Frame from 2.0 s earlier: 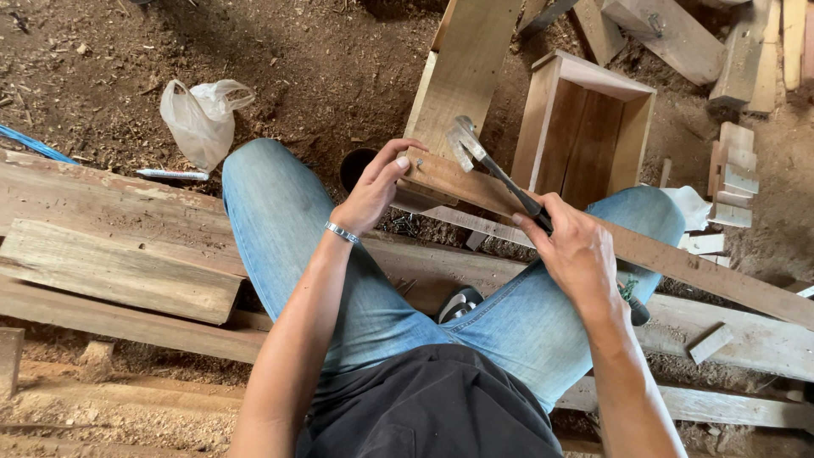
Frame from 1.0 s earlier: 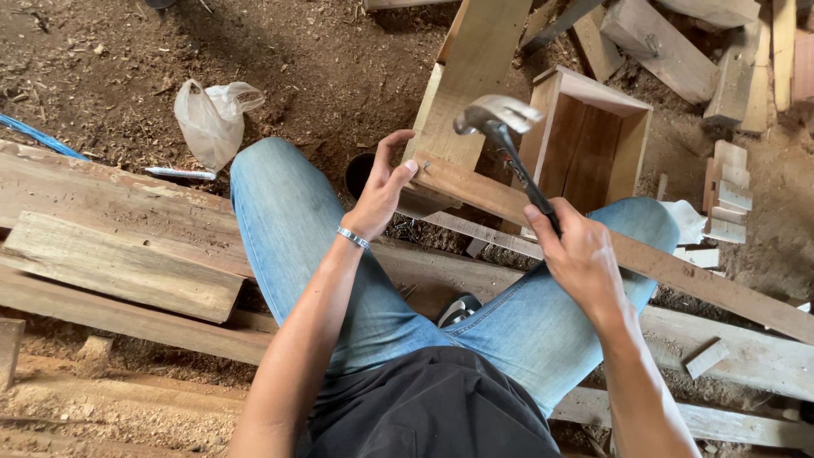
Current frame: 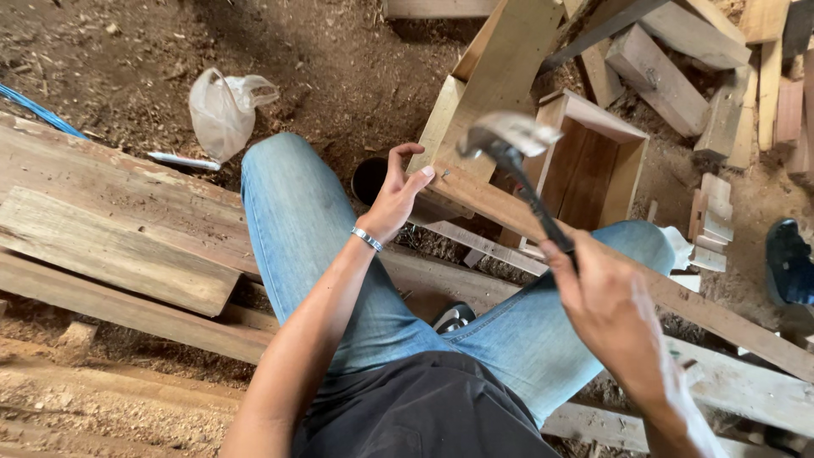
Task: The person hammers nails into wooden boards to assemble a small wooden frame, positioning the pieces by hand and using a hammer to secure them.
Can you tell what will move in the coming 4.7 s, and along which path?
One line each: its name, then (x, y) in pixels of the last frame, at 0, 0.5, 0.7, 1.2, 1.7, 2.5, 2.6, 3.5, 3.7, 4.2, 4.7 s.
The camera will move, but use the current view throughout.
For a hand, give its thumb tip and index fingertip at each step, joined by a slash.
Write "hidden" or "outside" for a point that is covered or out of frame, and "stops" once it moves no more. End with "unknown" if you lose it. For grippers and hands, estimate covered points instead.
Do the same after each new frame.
claw hammer with black and orange handle: (544, 219) (559, 216) (524, 233) (529, 223) (579, 208) (549, 229) (575, 220) (583, 209) (557, 220) (610, 220) (522, 230)
long narrow wooden strip: (633, 275) (639, 273) (633, 273) (636, 268) (646, 264) (640, 270) (634, 267) (630, 255) (624, 259) (619, 251) (620, 249)
left hand: (431, 171)/(422, 150) (432, 169)/(426, 149) (436, 167)/(419, 142) (437, 166)/(409, 140) (439, 169)/(408, 149) (438, 174)/(449, 170) (438, 175)/(445, 166) (436, 171)/(444, 159) stops
right hand: (549, 252)/(554, 268) (550, 245)/(554, 252) (538, 250)/(541, 263) (539, 250)/(548, 268) (568, 248)/(577, 269) (545, 250)/(552, 270) (562, 248)/(568, 266) (563, 244)/(571, 257) (547, 240)/(562, 252) (565, 242)/(571, 255) (537, 252)/(546, 250)

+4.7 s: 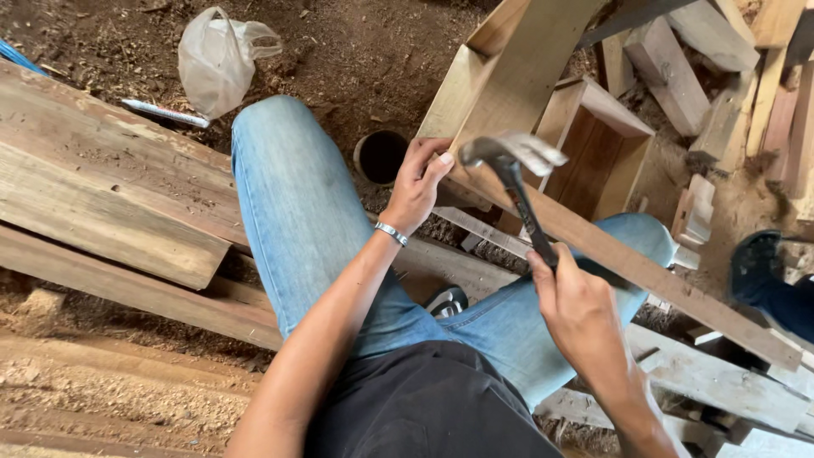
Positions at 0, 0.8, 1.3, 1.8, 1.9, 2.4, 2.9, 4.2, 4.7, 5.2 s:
claw hammer with black and orange handle: (534, 232) (551, 236) (606, 237) (589, 231) (624, 235) (556, 223) (620, 226) (602, 231) (532, 244) (541, 238)
long narrow wooden strip: (623, 260) (614, 263) (625, 257) (624, 266) (616, 251) (607, 250) (602, 243) (620, 261) (624, 274) (629, 261)
left hand: (447, 155)/(452, 143) (454, 155)/(460, 143) (452, 157)/(456, 143) (455, 156)/(457, 143) (457, 157)/(459, 144) (454, 150)/(458, 135) (437, 143)/(453, 131) (478, 210)/(465, 161) (476, 214)/(464, 158) (473, 207)/(463, 152)
right hand: (549, 256)/(554, 254) (559, 264)/(565, 264) (569, 262)/(573, 272) (577, 255)/(579, 273) (587, 257)/(582, 278) (567, 255)/(572, 254) (581, 245)/(582, 261) (580, 256)/(579, 270) (560, 263)/(554, 274) (541, 256)/(553, 256)

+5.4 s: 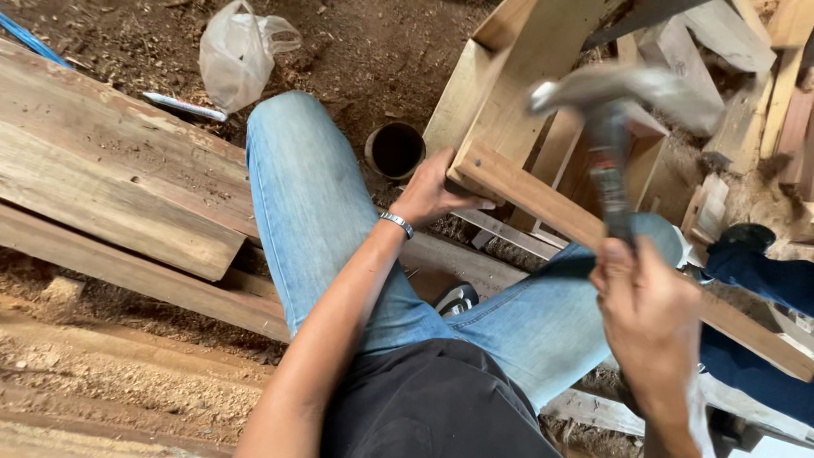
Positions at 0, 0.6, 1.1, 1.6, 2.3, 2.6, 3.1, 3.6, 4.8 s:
claw hammer with black and orange handle: (616, 216) (605, 234) (561, 241) (560, 242) (553, 236) (589, 245) (673, 256) (571, 261) (465, 297)
long narrow wooden strip: (636, 257) (638, 258) (648, 263) (647, 269) (637, 268) (635, 267) (634, 265) (630, 259) (604, 262)
left hand: (492, 206)/(476, 156) (492, 203)/(480, 151) (468, 181)/(476, 161) (468, 176)/(461, 165) (472, 210)/(461, 170) (465, 209)/(452, 169) (453, 209)/(446, 164) (467, 209)/(450, 162) (452, 163)/(444, 182)
right hand: (609, 252)/(604, 262) (580, 254)/(579, 265) (556, 251)/(550, 273) (556, 251)/(549, 264) (556, 258)/(561, 260) (577, 267)/(576, 270) (614, 270)/(606, 277) (572, 268)/(555, 290) (464, 296)/(466, 300)

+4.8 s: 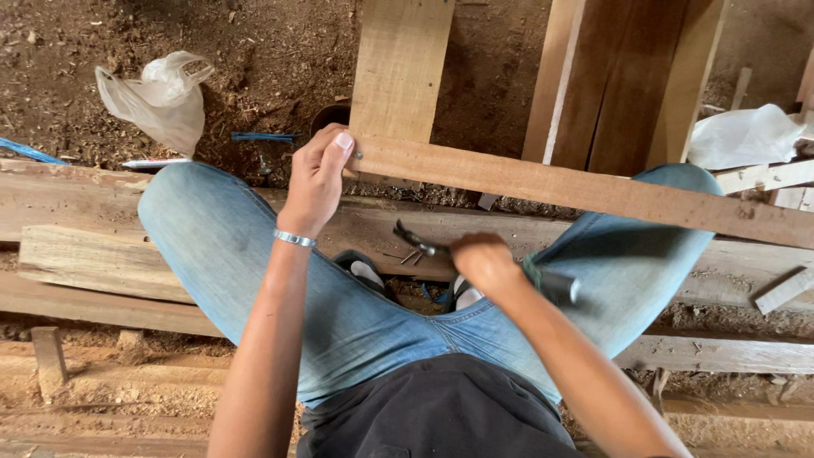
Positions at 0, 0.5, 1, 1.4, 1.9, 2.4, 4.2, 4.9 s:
claw hammer with black and orange handle: (468, 257) (485, 214) (477, 221) stops
long narrow wooden strip: (591, 192) (597, 190) (617, 189) (617, 191) (659, 196) (667, 180) (693, 203) (693, 203)
left hand: (344, 134)/(357, 155) (337, 136)/(351, 161) (338, 124)/(350, 152) (339, 122)/(363, 142) (353, 130)/(362, 162) (360, 127)/(370, 146) (318, 116)/(340, 118) (446, 260)/(447, 233)
right hand: (465, 257)/(471, 259) (469, 224)/(482, 215) (421, 246)/(426, 250) (430, 260)/(439, 261) (420, 264)/(431, 265) (414, 275)/(425, 275) (381, 253)/(391, 253) (451, 225)/(439, 238)

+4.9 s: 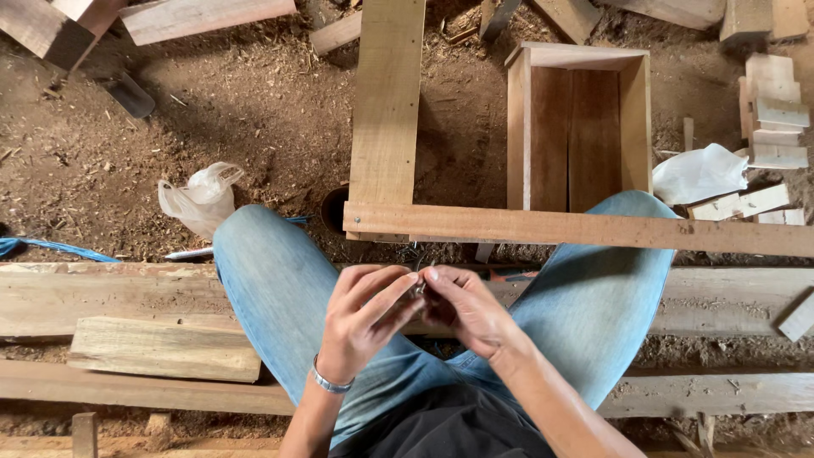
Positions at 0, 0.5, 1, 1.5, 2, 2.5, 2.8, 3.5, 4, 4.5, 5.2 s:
claw hammer with black and orange handle: (490, 272) (472, 269) (471, 271) (465, 291) (563, 340) (631, 353) (634, 337) (656, 294) (687, 301) (579, 241) (568, 220)
small steel nail: (418, 285) (368, 210) (362, 213) (376, 205) (385, 204) (388, 209) (388, 207) hidden hidden (392, 212) (394, 204)
left hand: (419, 295)/(411, 271) (373, 213)/(366, 203) (371, 213)/(363, 206) (382, 208)/(376, 200) (384, 213)/(383, 203) (389, 216)/(388, 207) (389, 216)/(387, 209) (408, 222)/(401, 214) (400, 222)/(395, 214) (390, 222)/(389, 212) (396, 215)/(389, 210)
right hand: (430, 270)/(421, 283) (450, 275)/(455, 270) (447, 269)/(449, 266) (433, 293)/(441, 295) (556, 368)/(542, 372) (625, 371)/(596, 344) (635, 349)/(592, 335) (611, 324)/(593, 312) (632, 330)/(604, 322) (544, 273)/(547, 292) (509, 250)/(528, 262)

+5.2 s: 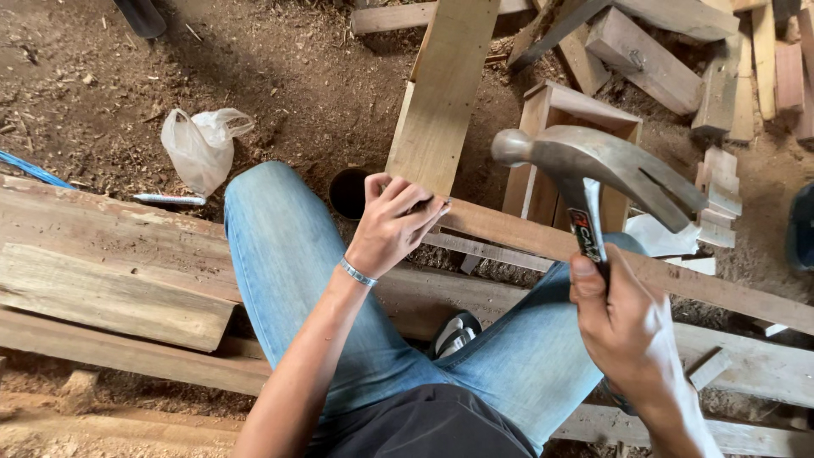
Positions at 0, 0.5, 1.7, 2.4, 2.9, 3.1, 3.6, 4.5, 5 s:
claw hammer with black and orange handle: (594, 254) (600, 264) (573, 271) (550, 263) (563, 275) (564, 268) (567, 245) (550, 249) (550, 250)
long narrow wooden strip: (613, 261) (613, 261) (613, 261) (613, 261) (614, 262) (617, 265) (615, 269) (592, 259) (593, 260)
left hand: (445, 213)/(444, 207) (446, 215)/(443, 208) (449, 210)/(448, 204) (447, 213)/(447, 206) (451, 248)/(441, 164) (448, 245)/(446, 182) (440, 246)/(444, 191) (414, 234)/(433, 181) (412, 231)/(432, 178)
right hand: (571, 268)/(572, 284) (573, 275)/(570, 285) (556, 283)/(556, 275) (545, 278)/(549, 290) (558, 286)/(556, 309) (562, 279)/(558, 298) (561, 257)/(561, 276) (530, 259)/(543, 254) (531, 257)/(544, 257)

